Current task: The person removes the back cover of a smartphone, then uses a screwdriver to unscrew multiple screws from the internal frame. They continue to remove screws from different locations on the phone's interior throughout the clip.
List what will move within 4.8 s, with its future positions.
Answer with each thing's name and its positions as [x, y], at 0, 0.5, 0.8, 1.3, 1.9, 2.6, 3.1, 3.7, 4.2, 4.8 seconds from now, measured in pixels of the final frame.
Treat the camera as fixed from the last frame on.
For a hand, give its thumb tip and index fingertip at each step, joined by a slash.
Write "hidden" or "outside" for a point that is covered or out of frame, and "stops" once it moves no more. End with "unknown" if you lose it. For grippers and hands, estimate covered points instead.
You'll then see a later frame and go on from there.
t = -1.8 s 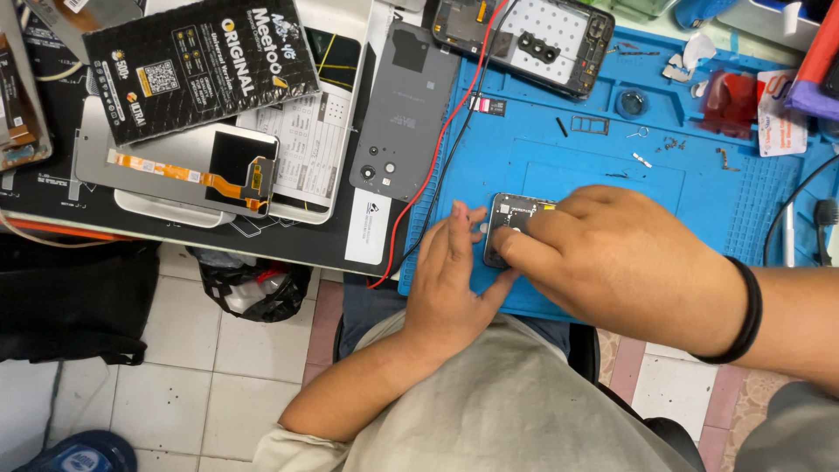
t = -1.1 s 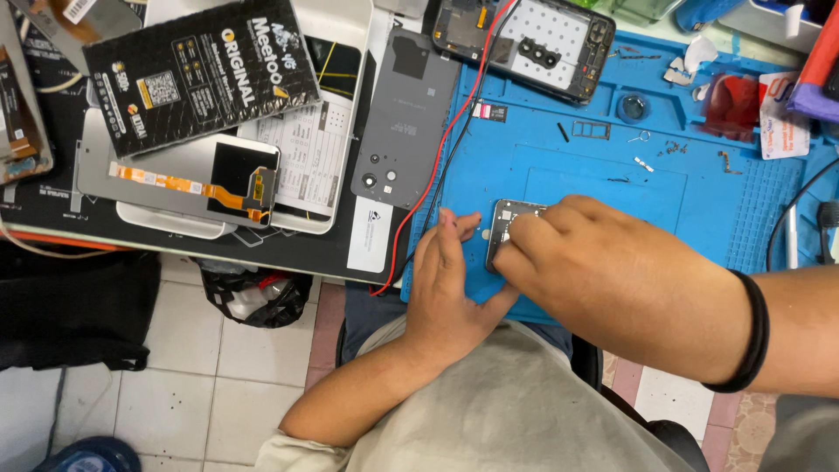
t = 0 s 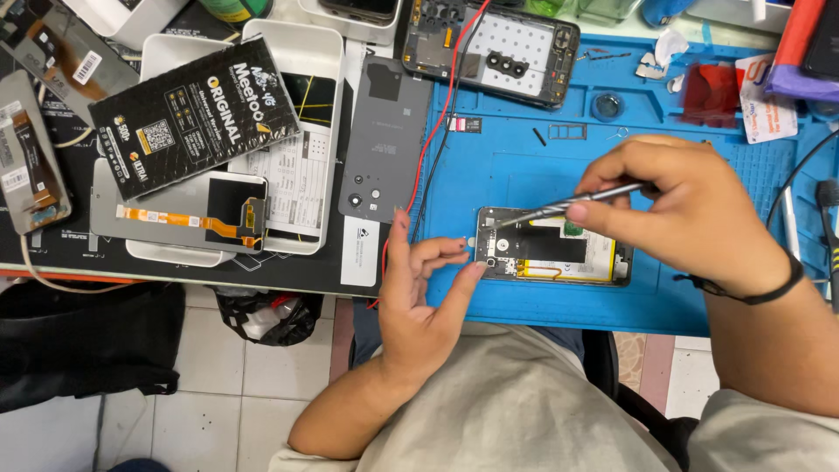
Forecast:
silver and black precision screwdriver: [577, 201] [604, 250] [607, 269] [566, 270] hidden hidden hidden hidden [538, 145] [559, 171]
left hand: [479, 272]/[402, 207] [513, 287]/[435, 192] [516, 286]/[437, 196] [524, 294]/[451, 208] [518, 288]/[452, 209] [506, 283]/[457, 212] [508, 280]/[452, 208] [509, 283]/[449, 211] [526, 291]/[443, 210] [471, 259]/[402, 196]
right hand: [579, 214]/[588, 194] [614, 256]/[615, 247] [614, 270]/[625, 259] [586, 284]/[613, 282] [546, 283]/[570, 285] [540, 285]/[516, 271] [544, 290]/[542, 281] [536, 299]/[539, 292] [529, 161]/[547, 147] [576, 182]/[579, 159]

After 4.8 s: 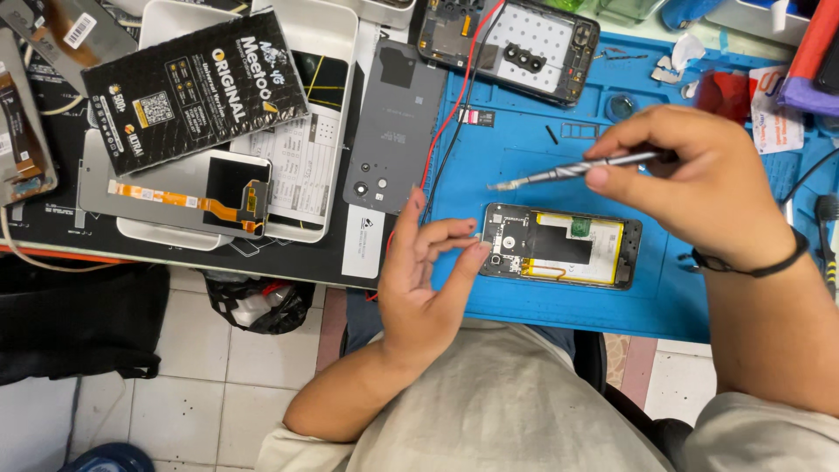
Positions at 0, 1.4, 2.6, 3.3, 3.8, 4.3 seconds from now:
silver and black precision screwdriver: [579, 168] [608, 266] hidden hidden hidden hidden
left hand: [483, 252]/[419, 185] [532, 301]/[469, 198] [513, 279]/[463, 195] stops
right hand: [596, 180]/[600, 157] [633, 265]/[637, 250] [548, 282]/[530, 259] [551, 279]/[558, 268] [554, 278]/[557, 271] [528, 280]/[544, 263]

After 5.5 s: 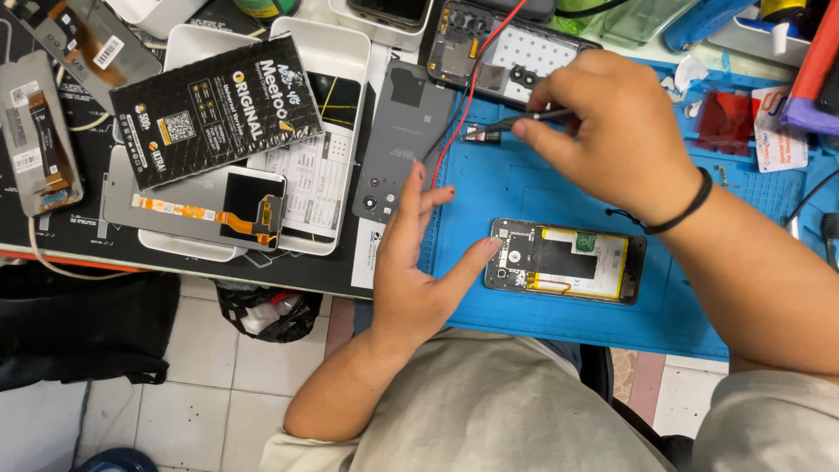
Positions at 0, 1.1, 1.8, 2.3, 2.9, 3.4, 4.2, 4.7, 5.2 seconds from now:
silver and black precision screwdriver: [540, 117] [661, 209] [652, 209] [658, 208] [651, 221] [665, 238] [679, 275] [714, 259] [682, 258]
left hand: [491, 247]/[418, 163] [556, 214]/[587, 105] [558, 196]/[603, 117] [583, 202]/[642, 112] [541, 202]/[588, 116] [587, 255]/[594, 152] [611, 292]/[615, 180] [535, 301]/[494, 203] [530, 290]/[494, 206]
right hand: [517, 128]/[537, 109] [663, 217]/[680, 206] [650, 215]/[667, 205] [658, 214]/[673, 204] [650, 227]/[666, 213] [672, 242]/[677, 234] [688, 283]/[704, 264] [716, 275]/[740, 263] [711, 277]/[716, 267]

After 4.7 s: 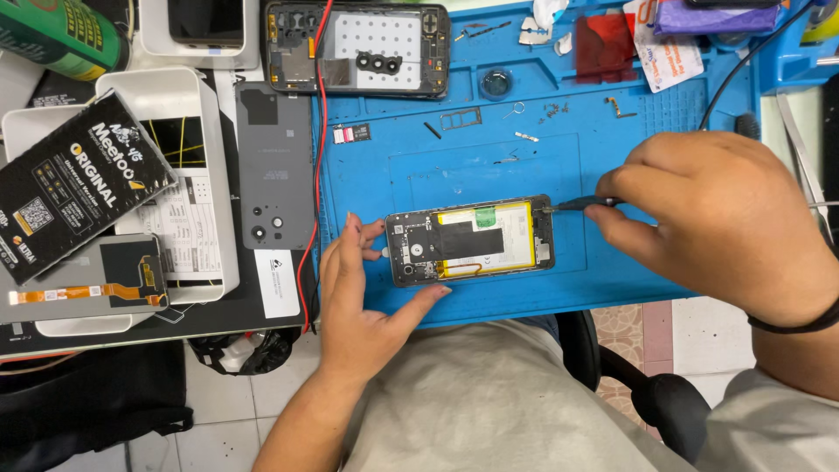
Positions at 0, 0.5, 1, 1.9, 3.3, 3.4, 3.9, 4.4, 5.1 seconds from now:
silver and black precision screwdriver: [593, 202] [558, 210] [597, 243] [615, 229] [570, 190] [572, 188] [555, 194] stops
left hand: [440, 290]/[347, 211] [430, 281]/[347, 215] [489, 317]/[460, 220] [475, 296]/[382, 202] [407, 348]/[372, 276] [386, 434]/[381, 341] outside/[421, 445] outside outside/[401, 455]
right hand: [600, 218]/[616, 199] [592, 222]/[590, 212] [615, 246]/[613, 228] [620, 243]/[638, 214] [566, 201]/[575, 162] [573, 205]/[585, 174] [576, 208]/[608, 187] [560, 206]/[586, 182] [562, 213]/[589, 185]

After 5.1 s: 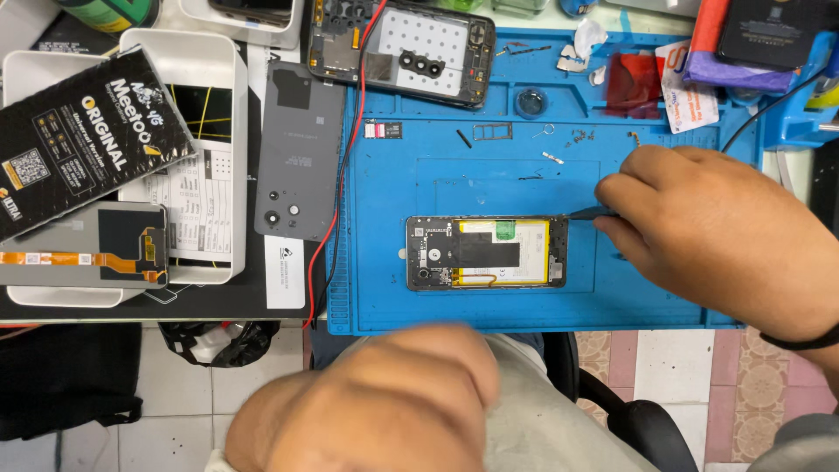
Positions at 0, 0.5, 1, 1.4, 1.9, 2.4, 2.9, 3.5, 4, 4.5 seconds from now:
silver and black precision screwdriver: [594, 212] [615, 258] [596, 256] [581, 267] [620, 281] [646, 228] [615, 226] hidden hidden [578, 223]
left hand: outside/[466, 451] [509, 284]/[509, 247] [478, 266]/[481, 250] [480, 283]/[479, 269] [504, 303]/[494, 244] [545, 365]/[566, 277] stops
right hand: [597, 233]/[626, 209] [627, 271]/[646, 240] [611, 271]/[626, 252] [594, 283]/[604, 264] [627, 297]/[634, 274] [662, 250]/[683, 236] [637, 245]/[663, 236] [636, 250]/[618, 232] [625, 232]/[622, 216] [610, 238]/[641, 224]

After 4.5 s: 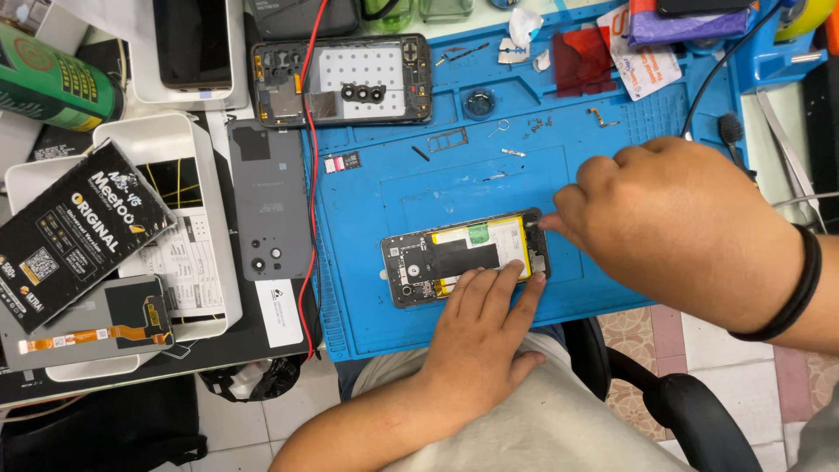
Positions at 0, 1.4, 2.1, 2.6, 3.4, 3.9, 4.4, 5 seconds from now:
silver and black precision screwdriver: [535, 223] [544, 228] [536, 262] [537, 267] [562, 281] [566, 281] [624, 259] [582, 239]
left hand: [540, 363]/[538, 277] [423, 295]/[356, 225] [451, 305]/[373, 222] [447, 299]/[368, 217] [466, 312]/[385, 221] [469, 309]/[382, 226] [500, 331]/[426, 235] [537, 371]/[535, 288]
right hand: [569, 232]/[598, 213] [555, 243]/[554, 214] [560, 278]/[558, 247] [554, 281]/[555, 250] [582, 288]/[588, 263] [581, 290]/[592, 261] [636, 275]/[645, 243] [604, 253]/[614, 241]

